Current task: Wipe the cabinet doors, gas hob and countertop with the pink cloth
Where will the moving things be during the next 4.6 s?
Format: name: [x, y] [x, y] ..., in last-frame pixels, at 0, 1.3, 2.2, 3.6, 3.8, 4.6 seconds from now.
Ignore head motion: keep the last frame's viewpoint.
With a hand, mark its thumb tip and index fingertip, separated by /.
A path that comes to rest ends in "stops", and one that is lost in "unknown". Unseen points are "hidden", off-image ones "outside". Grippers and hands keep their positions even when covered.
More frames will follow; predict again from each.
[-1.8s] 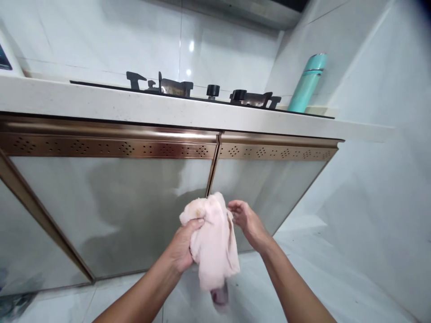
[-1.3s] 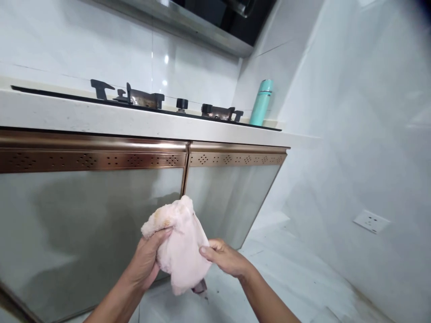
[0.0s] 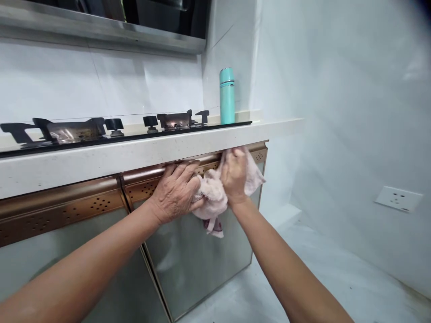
pink cloth: [219, 191] [211, 200] [222, 197] [221, 198] [227, 194] [208, 207]
right hand: [230, 162]/[227, 148] [228, 170]/[230, 151] [244, 161]/[243, 147] [257, 149]/[256, 141] [263, 146]/[265, 137] [214, 173]/[211, 156]

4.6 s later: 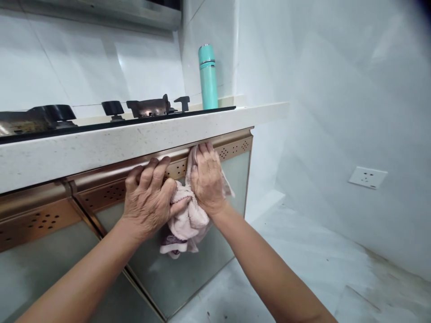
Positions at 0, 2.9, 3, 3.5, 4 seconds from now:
pink cloth: [191, 208] outside outside outside hidden
left hand: [189, 199]/[173, 191] outside outside unknown
right hand: [195, 169]/[191, 149] outside outside outside unknown

